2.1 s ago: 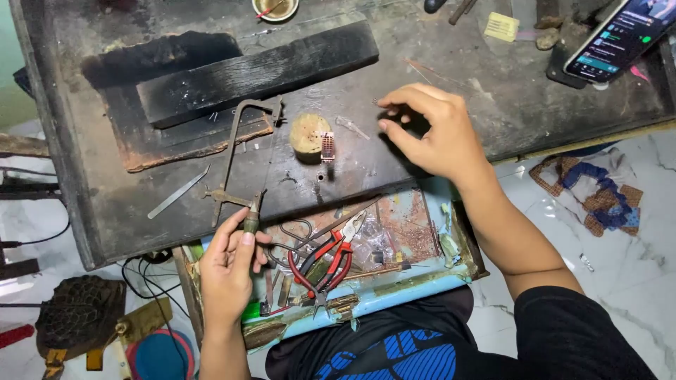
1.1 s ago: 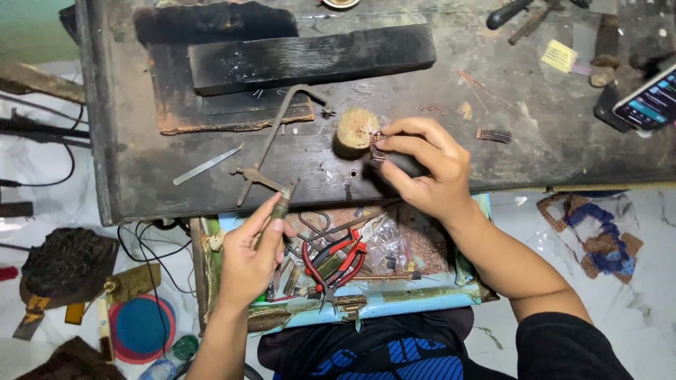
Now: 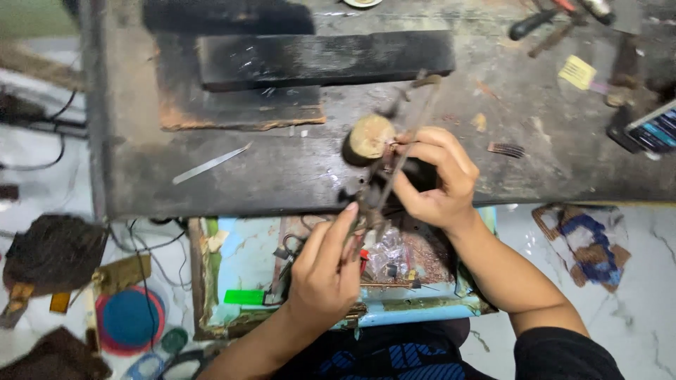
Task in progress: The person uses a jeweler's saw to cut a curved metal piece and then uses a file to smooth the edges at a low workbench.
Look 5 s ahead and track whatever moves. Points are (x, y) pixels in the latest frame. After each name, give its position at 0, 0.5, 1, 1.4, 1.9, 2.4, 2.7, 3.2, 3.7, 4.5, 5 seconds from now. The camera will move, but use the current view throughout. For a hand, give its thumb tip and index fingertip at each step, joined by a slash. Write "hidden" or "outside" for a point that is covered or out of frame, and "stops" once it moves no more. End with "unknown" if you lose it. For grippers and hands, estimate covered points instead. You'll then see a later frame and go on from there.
jeweler's saw with wooden handle: (392, 180) (353, 167) (362, 174) (360, 174) (374, 180) (391, 188) (394, 182) (398, 179) (397, 181) (397, 202) (402, 178)
smartphone: (656, 129) outside outside outside outside (643, 129) stops
left hand: (351, 244)/(354, 206) (342, 242)/(338, 210) (347, 243)/(344, 213) (346, 244)/(343, 213) (347, 248)/(345, 215) (348, 250)/(350, 217) (352, 249)/(354, 215) (356, 253)/(355, 213) (352, 259)/(348, 216) (347, 279)/(343, 238) (356, 255)/(354, 211)
right hand: (391, 168)/(405, 152) outside outside outside outside (396, 185)/(405, 161) (404, 166)/(402, 158) stops

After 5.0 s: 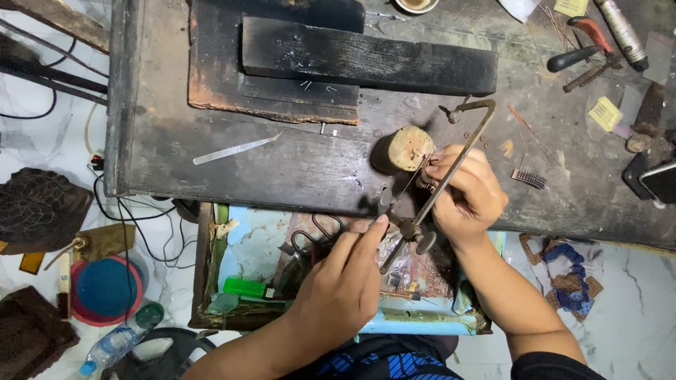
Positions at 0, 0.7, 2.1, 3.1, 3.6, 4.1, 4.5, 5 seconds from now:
jeweler's saw with wooden handle: (436, 193) (436, 190) (431, 197) (423, 211) (433, 193) (432, 189) (428, 193) (419, 215)
left hand: (374, 264)/(382, 220) (374, 252)/(376, 241) (368, 268)/(370, 255) (360, 286)/(363, 267) (368, 259)/(370, 242) (370, 254)/(367, 247) (370, 259)/(365, 247) (360, 287)/(363, 268)

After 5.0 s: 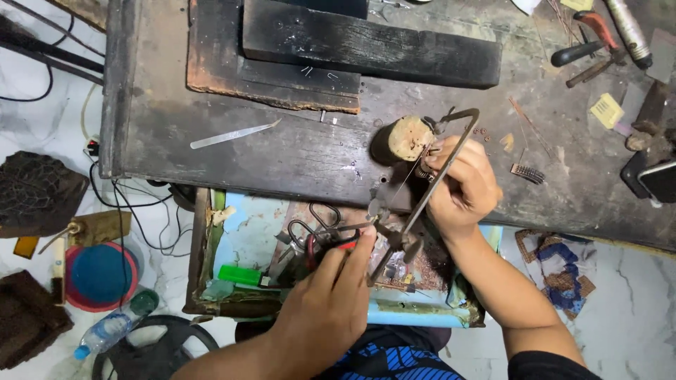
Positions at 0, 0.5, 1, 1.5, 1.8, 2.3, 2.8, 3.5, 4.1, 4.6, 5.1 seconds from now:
jeweler's saw with wooden handle: (421, 206) (435, 183) (427, 191) (423, 193) (426, 194) (424, 201) (177, 142) (134, 122) stops
curved studded copper piece: (426, 161) (424, 160) (422, 164) (429, 164) (431, 166) (453, 179) (504, 231) (478, 238) (478, 258) (472, 253) (406, 234)
left hand: (360, 279)/(363, 260) (374, 247)/(375, 209) (363, 268)/(365, 230) (365, 267)/(375, 225) (366, 267)/(378, 231) (368, 278)/(385, 248) (250, 242)/(236, 206) (381, 256)/(385, 251) (436, 264)/(447, 257) (434, 256)/(446, 252) (369, 239)/(378, 239)
right hand: (429, 161)/(432, 163) (429, 165)/(432, 163) (426, 165)/(430, 165) (433, 167)/(437, 165) (426, 176)/(440, 166) (448, 194)/(468, 189) (487, 233)/(521, 221) (464, 245)/(515, 211) (458, 265)/(507, 237) (455, 261)/(489, 222) (401, 244)/(423, 207)

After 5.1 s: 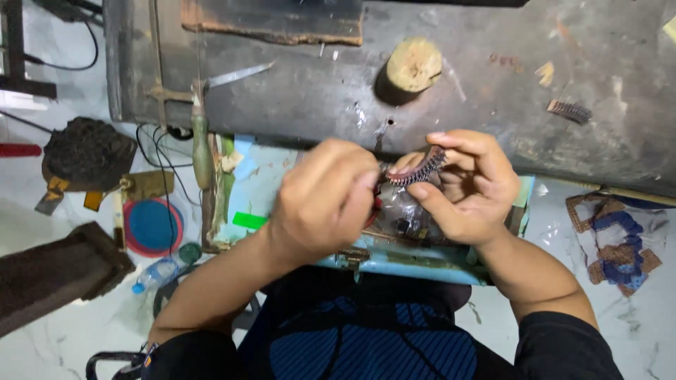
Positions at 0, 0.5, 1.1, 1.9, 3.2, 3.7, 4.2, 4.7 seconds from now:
curved studded copper piece: (420, 173) (457, 114) (455, 80) (457, 67) (463, 64) (460, 65) (456, 66) (454, 69)
slim metal file: (381, 178) (381, 178) (376, 171) (386, 102) (417, 80) (414, 83) (418, 59) (427, 38)
left hand: (366, 171)/(375, 170) (302, 189)/(308, 173) (342, 189)/(351, 171) (361, 170)/(362, 136) (380, 161)/(393, 124) (380, 166)/(390, 131) (383, 141)/(394, 103) (386, 111)/(413, 76)
right hand: (415, 186)/(439, 141) (446, 123)/(488, 78) (449, 92)/(495, 42) (444, 84)/(489, 28) (442, 81)/(488, 33) (438, 83)/(486, 48) (438, 84)/(483, 48) (438, 76)/(482, 42)

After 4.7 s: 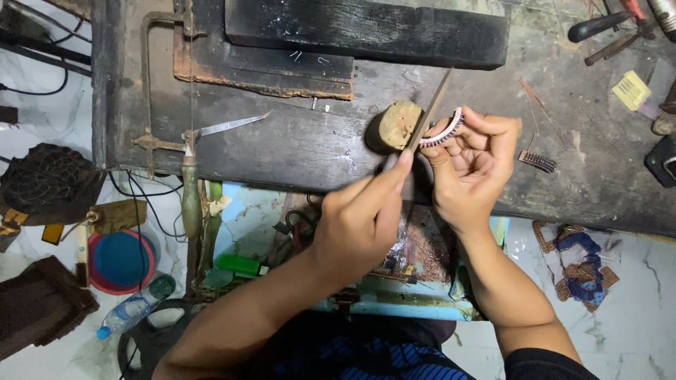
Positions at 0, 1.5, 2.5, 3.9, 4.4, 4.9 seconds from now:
slim metal file: (428, 116) (424, 98) (431, 88) (439, 86) (440, 86) (439, 80)
left hand: (391, 179)/(416, 150) (388, 173)/(411, 143) (397, 169)/(408, 134) (401, 158)/(423, 130) (403, 167)/(416, 132) (401, 164)/(413, 127)

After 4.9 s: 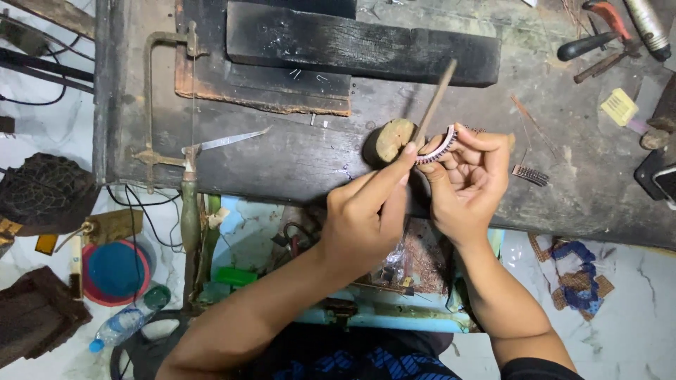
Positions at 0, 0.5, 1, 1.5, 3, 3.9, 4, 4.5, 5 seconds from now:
slim metal file: (434, 103) (433, 111) (432, 113) (434, 109) (436, 96) (442, 105) (432, 105) (421, 113) (422, 115)
left hand: (398, 182)/(410, 147) (399, 183)/(409, 153) (397, 181)/(420, 155) (399, 178)/(421, 155) (402, 176)/(412, 144) (404, 174)/(425, 149) (396, 175)/(419, 149) (391, 190)/(399, 158) (391, 192)/(400, 160)

